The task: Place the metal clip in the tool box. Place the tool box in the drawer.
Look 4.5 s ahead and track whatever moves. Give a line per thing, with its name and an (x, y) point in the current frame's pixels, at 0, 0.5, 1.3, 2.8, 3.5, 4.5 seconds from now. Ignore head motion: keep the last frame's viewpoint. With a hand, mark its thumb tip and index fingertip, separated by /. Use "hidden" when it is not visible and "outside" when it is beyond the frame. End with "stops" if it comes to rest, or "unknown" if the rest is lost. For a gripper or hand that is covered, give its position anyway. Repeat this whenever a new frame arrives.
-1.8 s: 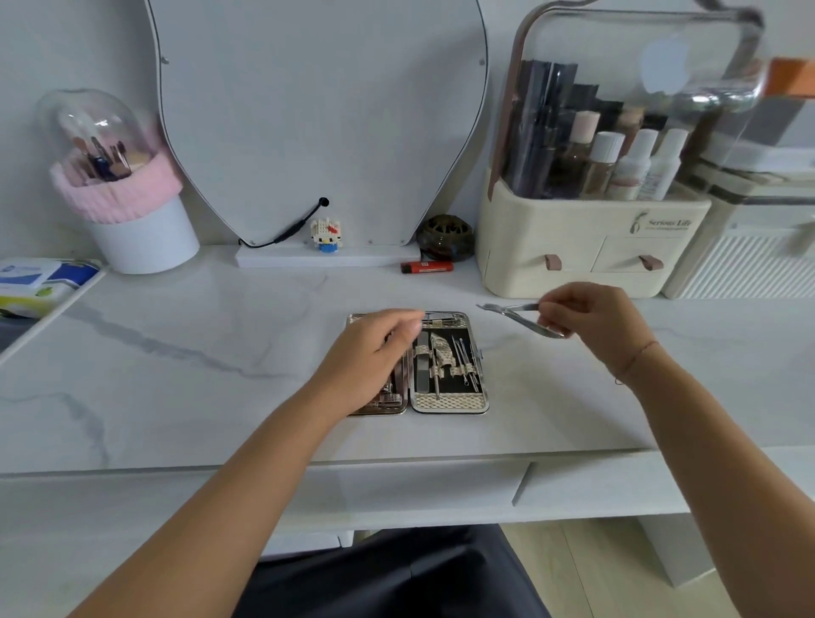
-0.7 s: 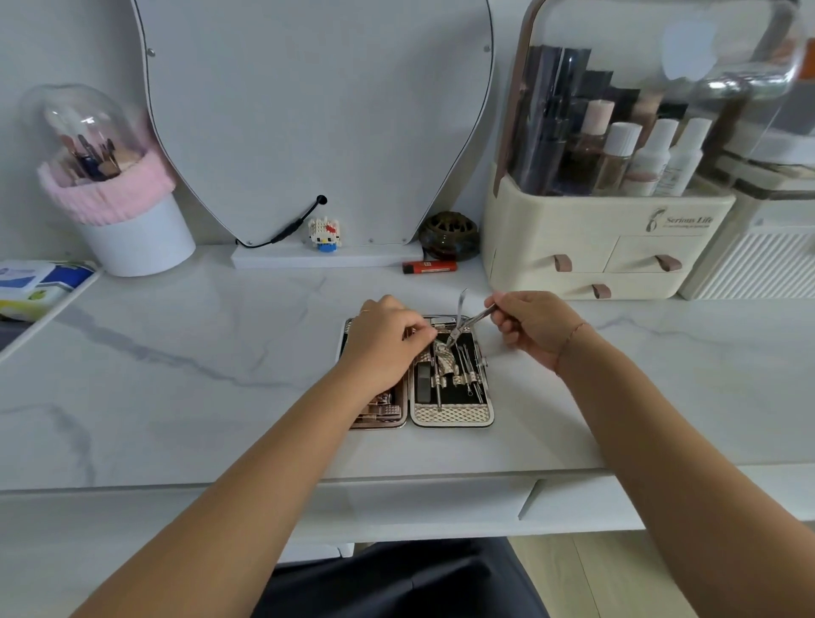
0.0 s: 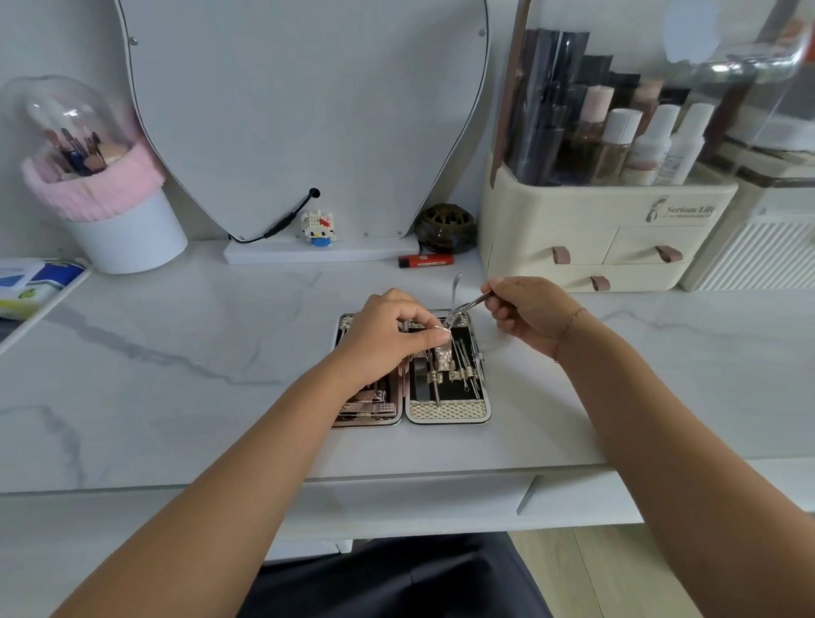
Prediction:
silver metal nipper clip: (461, 310) (453, 334) (446, 346) (443, 353) (445, 357) hidden
gold manicure tool case: (407, 368) (407, 368) (407, 368) (407, 368) (403, 371) (417, 352)
left hand: (451, 333)/(443, 330) (449, 332)/(442, 332) (441, 326)/(434, 316) (394, 343)/(388, 314) (338, 336)/(342, 339) (400, 389)/(427, 355)
right hand: (491, 283)/(482, 293) (455, 310)/(449, 328) (458, 323)/(455, 319) (437, 342)/(444, 338) (473, 340)/(484, 327) (454, 369)/(460, 335)

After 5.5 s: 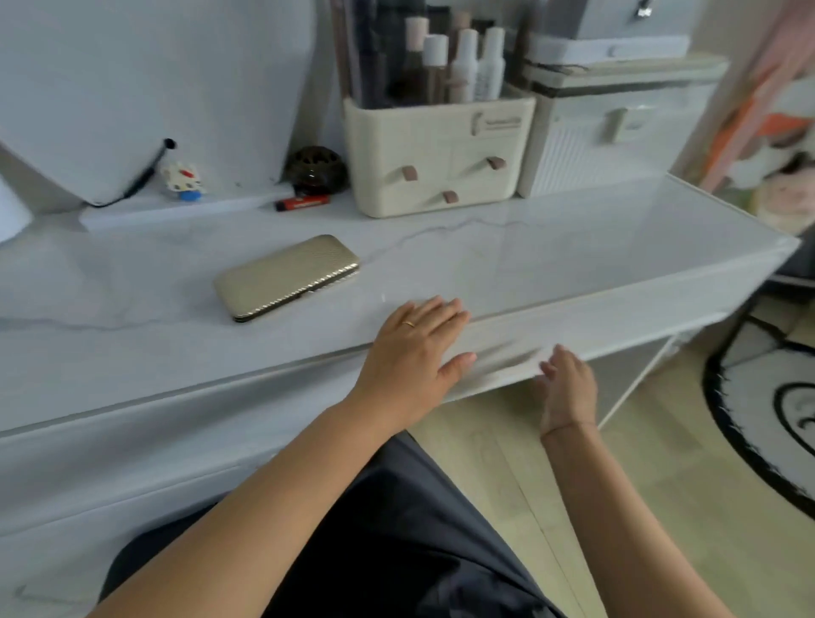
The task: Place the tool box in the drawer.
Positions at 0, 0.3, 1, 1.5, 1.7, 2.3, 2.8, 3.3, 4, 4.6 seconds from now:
gold manicure tool case: (287, 276) (287, 276) (287, 276) (287, 276) (287, 276) (287, 276) (286, 276) (400, 260) (634, 327) (637, 339)
white vanity drawer: (586, 324) (602, 327) (648, 360) (665, 389) (667, 399) (648, 407) (630, 412) stops
left hand: (473, 349)/(464, 308) (475, 349)/(465, 310) (506, 374)/(493, 373) (558, 410)/(497, 446) (594, 445)/(520, 479) (598, 464)/(531, 489) (246, 282)/(231, 295) (363, 274)/(366, 269) (618, 337)/(583, 312) (680, 300)/(586, 295)
right hand: (555, 347)/(551, 343) (542, 346)/(521, 358) (632, 364)/(652, 349) (665, 380)/(663, 415) (692, 392)/(679, 432) (696, 382)/(683, 431) (337, 248)/(361, 235) (445, 241)/(454, 228) (680, 310)/(681, 300) (679, 315)/(679, 300)

